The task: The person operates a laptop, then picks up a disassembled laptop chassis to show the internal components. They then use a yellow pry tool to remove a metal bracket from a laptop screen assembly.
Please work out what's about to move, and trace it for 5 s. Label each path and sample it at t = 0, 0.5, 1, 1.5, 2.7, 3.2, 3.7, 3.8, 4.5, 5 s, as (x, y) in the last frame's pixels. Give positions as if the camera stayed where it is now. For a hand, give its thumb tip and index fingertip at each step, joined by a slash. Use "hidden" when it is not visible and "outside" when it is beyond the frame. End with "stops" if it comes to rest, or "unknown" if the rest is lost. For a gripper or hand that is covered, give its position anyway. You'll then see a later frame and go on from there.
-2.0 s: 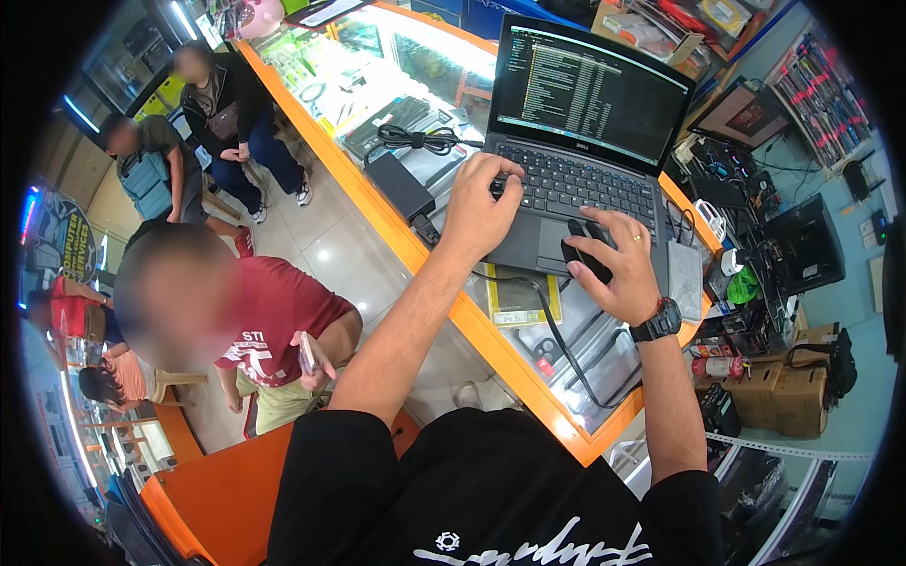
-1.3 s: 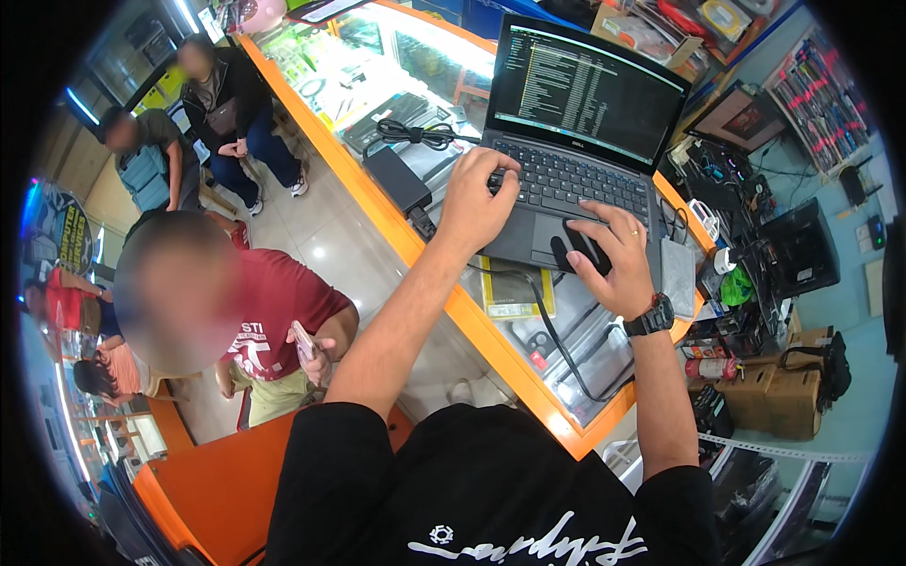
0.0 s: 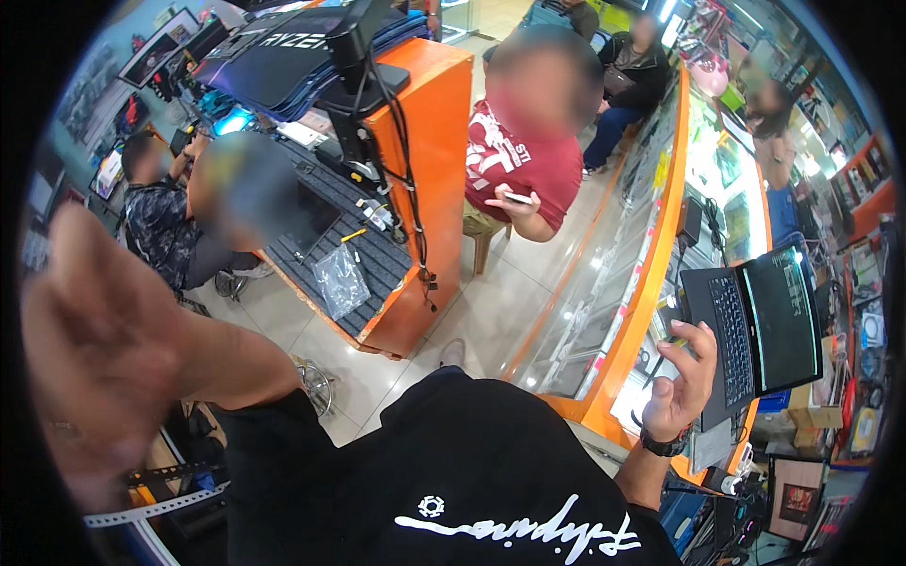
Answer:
right hand: (655, 381)/(664, 346) (605, 365)/(614, 335) (587, 373)/(598, 339) (481, 328)/(471, 302) (455, 367)/(455, 351) stops

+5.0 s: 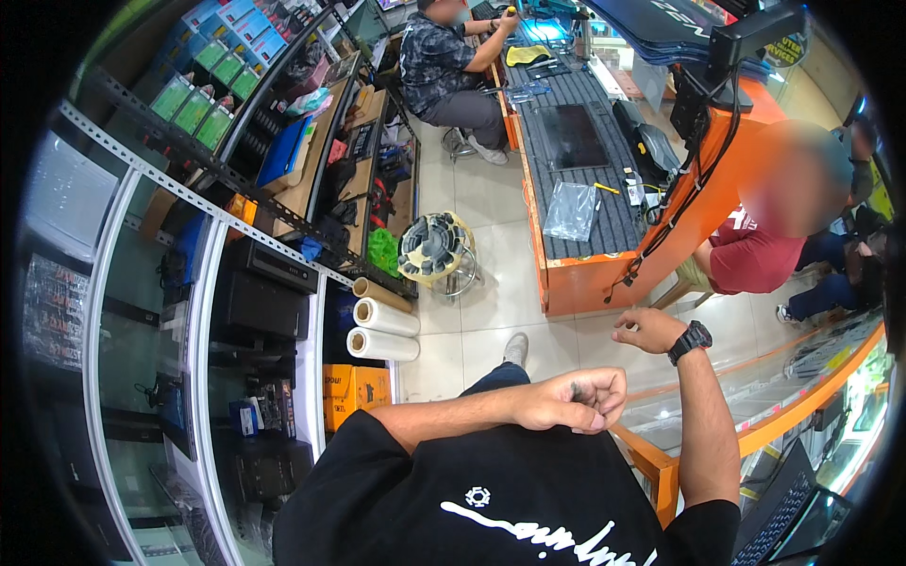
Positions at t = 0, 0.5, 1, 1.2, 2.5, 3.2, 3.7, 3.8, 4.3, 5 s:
left hand: (603, 426)/(597, 411) (589, 370)/(575, 378) (585, 377)/(582, 379) (585, 375)/(581, 377) (601, 374)/(597, 370) (595, 374)/(589, 376) (587, 395)/(580, 395) (588, 392)/(576, 394) (587, 393)/(576, 392) (621, 339)/(620, 340)
right hand: (614, 337)/(621, 327) (599, 331)/(607, 322) (599, 331)/(608, 322) (600, 331)/(609, 322) (599, 329)/(607, 320) (601, 328)/(609, 320) (609, 281)/(614, 285) (597, 315)/(602, 315) (616, 287)/(623, 294) (614, 324)/(623, 322)

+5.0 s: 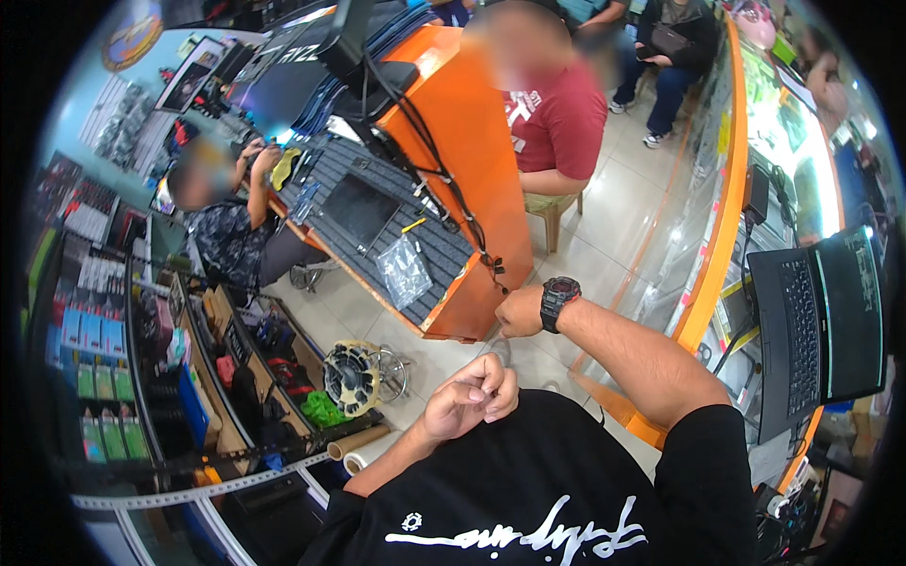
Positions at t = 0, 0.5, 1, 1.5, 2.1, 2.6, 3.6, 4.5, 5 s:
left hand: (480, 394)/(483, 391) (478, 323)/(479, 327) (471, 342)/(477, 343) (501, 304)/(505, 311) (742, 279)/(741, 281) (804, 301)/(810, 281) (798, 302)/(803, 286) (797, 301)/(802, 285) unknown
right hand: (503, 337)/(512, 325) (525, 324)/(535, 318) (527, 319)/(537, 309) (549, 252)/(561, 243) (745, 345)/(776, 331) (748, 356)/(775, 348) stops

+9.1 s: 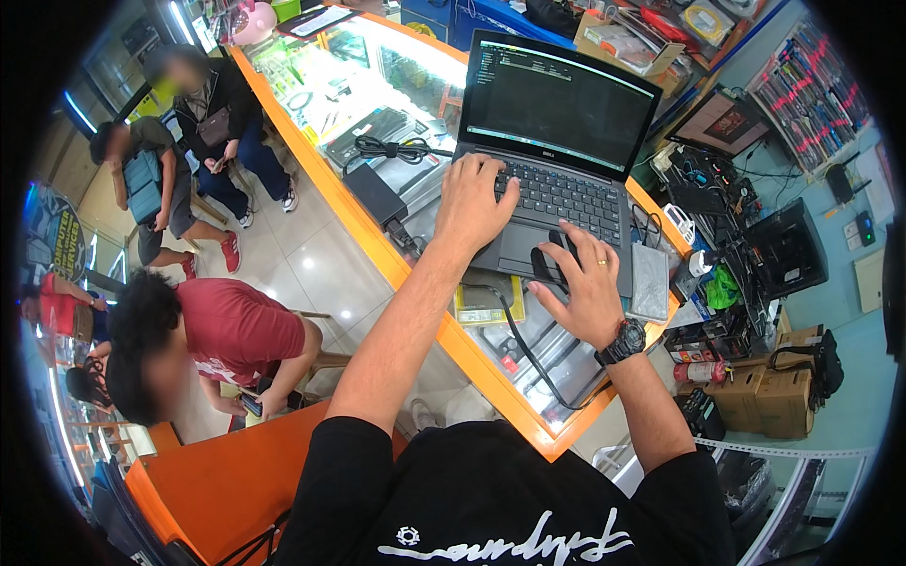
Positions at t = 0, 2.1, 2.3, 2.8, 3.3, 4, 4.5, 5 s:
left hand: (510, 182)/(498, 165) (511, 187)/(499, 169) (511, 186)/(499, 168) (509, 182)/(498, 166) (511, 170)/(509, 156) (452, 497)/(449, 494) (436, 562)/(440, 558) outside
right hand: (538, 288)/(546, 247) (538, 292)/(543, 250) (537, 291)/(544, 249) (538, 287)/(547, 244) (542, 283)/(554, 240) (610, 323)/(602, 272) outside outside

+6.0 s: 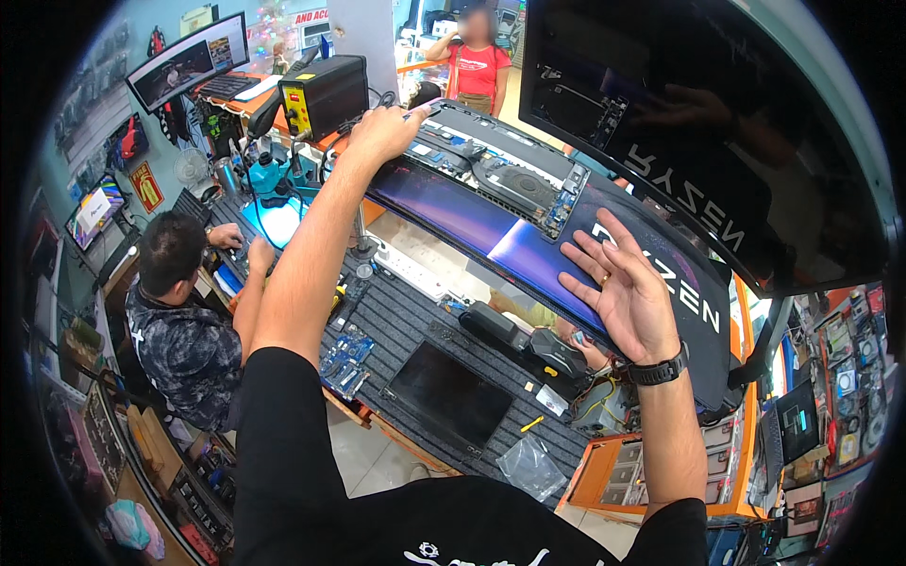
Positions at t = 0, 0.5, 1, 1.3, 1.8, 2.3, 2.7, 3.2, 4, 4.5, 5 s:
open laptop chassis with exposed motherboard, fan and battery: (486, 160) (496, 166) (487, 182) (485, 198) (501, 281) (628, 510) (666, 532) (643, 520) stops
left hand: (426, 109)/(393, 119) (435, 104)/(399, 122) (378, 114)/(395, 141) (351, 164)/(371, 164) (292, 269)/(320, 251) (505, 498)/(513, 466) (656, 472)/(670, 488) (635, 465)/(641, 470) (624, 465)/(628, 476) (649, 538)/(645, 524) (645, 529)/(645, 512)
right hand: (612, 241)/(598, 214) (587, 242)/(593, 210) (624, 270)/(621, 240) (622, 275)/(621, 245) (639, 267)/(615, 274) (712, 533)/(692, 519) outside/(688, 561) (660, 560)/(653, 544) (654, 543)/(648, 532) stops

